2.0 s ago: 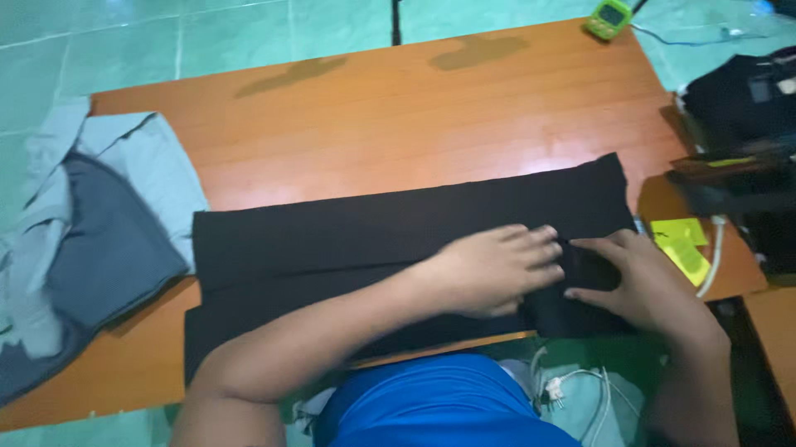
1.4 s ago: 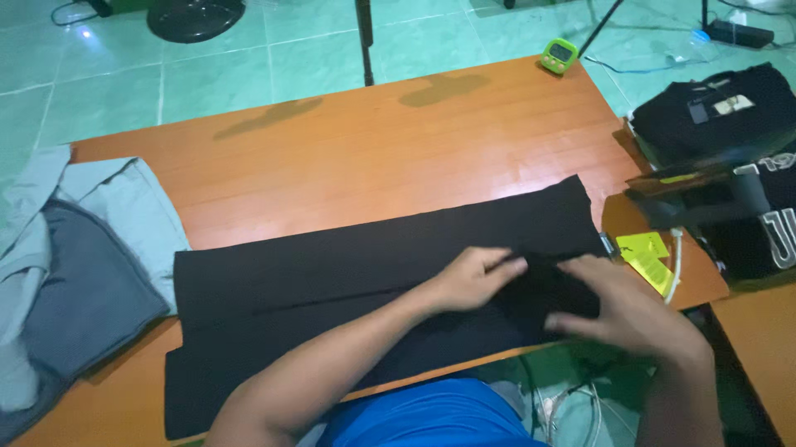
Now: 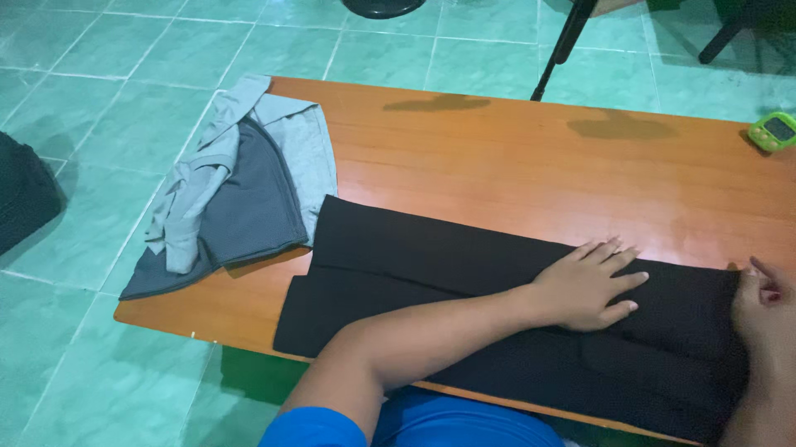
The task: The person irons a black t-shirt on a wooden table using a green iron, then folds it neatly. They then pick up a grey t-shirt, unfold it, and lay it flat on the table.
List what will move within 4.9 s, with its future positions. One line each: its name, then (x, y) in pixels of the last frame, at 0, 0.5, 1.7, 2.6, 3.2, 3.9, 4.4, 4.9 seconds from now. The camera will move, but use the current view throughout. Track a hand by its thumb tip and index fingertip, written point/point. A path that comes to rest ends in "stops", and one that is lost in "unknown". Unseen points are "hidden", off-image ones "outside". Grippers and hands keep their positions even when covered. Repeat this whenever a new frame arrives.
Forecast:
black t-shirt with Gucci logo: (516, 310) (496, 310) (494, 311) (500, 314) (521, 318) (549, 299) (541, 316) (536, 310)
left hand: (634, 309)/(645, 274) (623, 303)/(636, 266) (628, 335)/(635, 266) (601, 313)/(599, 256) (435, 293)/(437, 244) (324, 287)/(321, 277) (319, 279)/(313, 264) (317, 271)/(311, 262)
right hand: (750, 281)/(752, 270) (753, 275)/(762, 266) (671, 286)/(693, 248) (633, 316)/(656, 268) (596, 299)/(612, 258) (576, 298)/(583, 262) (338, 301)/(333, 272) (353, 287)/(354, 278)

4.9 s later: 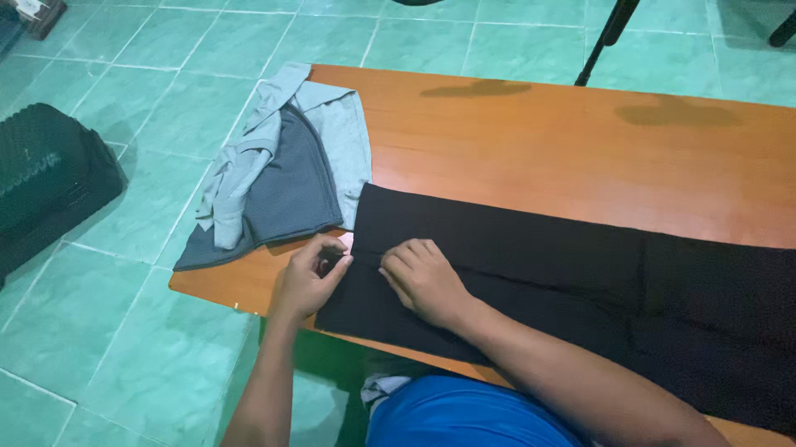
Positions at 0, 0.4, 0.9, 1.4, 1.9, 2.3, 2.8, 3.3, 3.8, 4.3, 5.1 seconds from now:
black t-shirt with Gucci logo: (572, 304) (574, 304) (564, 300) (568, 303) (577, 301) (570, 310) (579, 308) (600, 308) (626, 316) (632, 320) (655, 315)
left hand: (349, 259)/(343, 250) (355, 262)/(349, 249) (346, 256)/(341, 243) (359, 248)/(340, 249) (358, 247)/(338, 245) (368, 245)/(351, 240) (382, 237)/(376, 240) (411, 267)/(428, 228) (462, 287)/(462, 246) (540, 339)/(538, 264) (611, 345)/(610, 280)
right hand: (384, 276)/(386, 267) (383, 275)/(383, 258) (374, 280)/(369, 233) (374, 284)/(368, 235) (372, 287)/(374, 237) (373, 290)/(377, 241) (384, 258)/(392, 219) (449, 245)/(429, 230) (517, 245)/(486, 223) (557, 270)/(538, 247) (690, 301)/(675, 280)

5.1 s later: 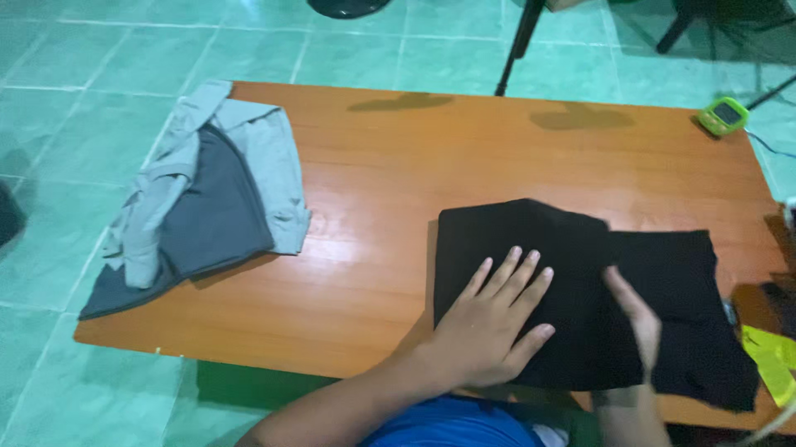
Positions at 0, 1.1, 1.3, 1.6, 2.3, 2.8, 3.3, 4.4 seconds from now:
black t-shirt with Gucci logo: (585, 300) (475, 289) (472, 287) (473, 280) stops
left hand: (545, 333)/(542, 272) (403, 339)/(417, 272) (415, 329)/(421, 266) (430, 312)/(430, 253) (430, 323)/(427, 255) (425, 358)/(432, 277) (453, 293)/(451, 245) (401, 211)/(387, 205)
right hand: (615, 284)/(602, 266) (534, 266)/(508, 263) (557, 267)/(530, 260) (585, 265)/(561, 258) (579, 262)/(560, 258) (604, 329)/(613, 256) (511, 248)/(530, 202) (498, 256)/(514, 217)

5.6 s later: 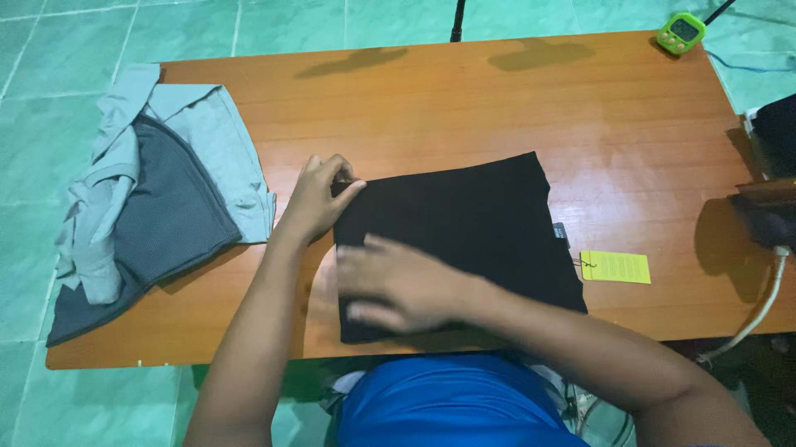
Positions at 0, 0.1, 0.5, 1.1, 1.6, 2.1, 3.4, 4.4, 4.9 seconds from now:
black t-shirt with Gucci logo: (454, 251) (453, 251) (454, 252) (454, 249) (454, 254) (460, 256) (476, 258) (498, 224) (468, 241)
left hand: (362, 187)/(346, 180) (360, 187)/(346, 180) (365, 189)/(349, 183) (365, 190)/(347, 187) (361, 186)/(342, 185) (353, 183)/(336, 182) (377, 206)/(389, 201) (359, 197)/(400, 176) (377, 211)/(389, 182)
right hand: (359, 314)/(334, 280) (359, 261)/(344, 225) (379, 246)/(380, 195) (486, 194)/(494, 154) (373, 241)/(371, 197) (366, 333)/(330, 285) (369, 233)/(369, 244) (592, 107)/(535, 89) (577, 231)/(554, 211)

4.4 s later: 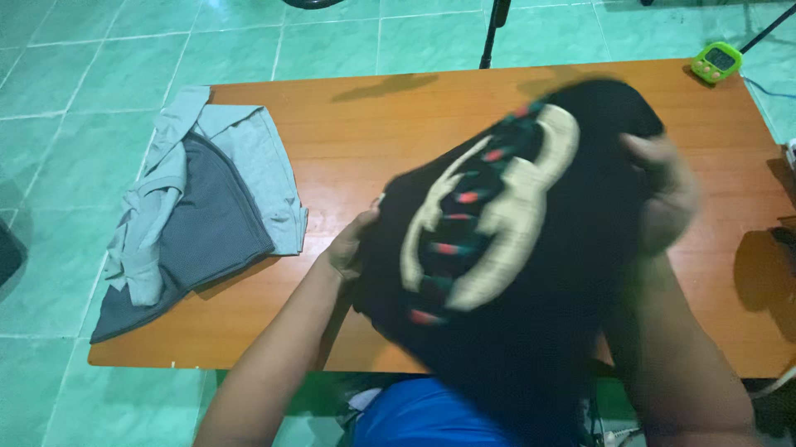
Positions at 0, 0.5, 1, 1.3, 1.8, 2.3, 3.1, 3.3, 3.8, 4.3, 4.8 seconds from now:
black t-shirt with Gucci logo: (516, 242) (486, 258) (497, 265) (540, 265) (703, 247) outside outside outside outside outside outside
left hand: (382, 210)/(421, 192) (398, 225)/(411, 196) (414, 243)/(420, 226) (429, 244)/(438, 230) (571, 152)/(579, 126) unknown
right hand: (612, 134)/(556, 115) (597, 253)/(574, 231) (609, 268)/(596, 237) (677, 268)/(659, 230) outside outside outside outside outside outside outside

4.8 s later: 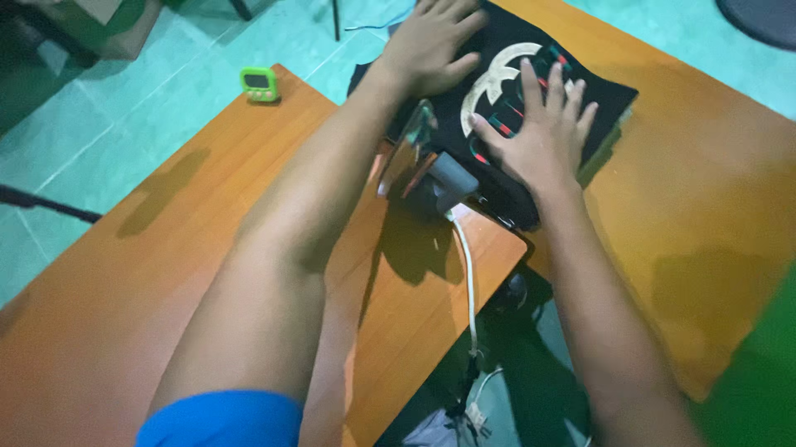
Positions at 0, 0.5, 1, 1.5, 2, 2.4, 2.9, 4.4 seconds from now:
black t-shirt with Gucci logo: (504, 99) (500, 86) (505, 89) (485, 82) (485, 82) (485, 82) hidden hidden
left hand: (474, 62)/(481, 23) (481, 35)/(477, 6) (440, 58)/(445, 17) (343, 52)/(347, 23) (196, 304)/(190, 267) outside outside outside
right hand: (472, 124)/(527, 61) (476, 114)/(529, 51) (482, 118)/(532, 56) (533, 96)/(578, 51) (453, 179)/(457, 162) (191, 392)/(198, 384) outside outside

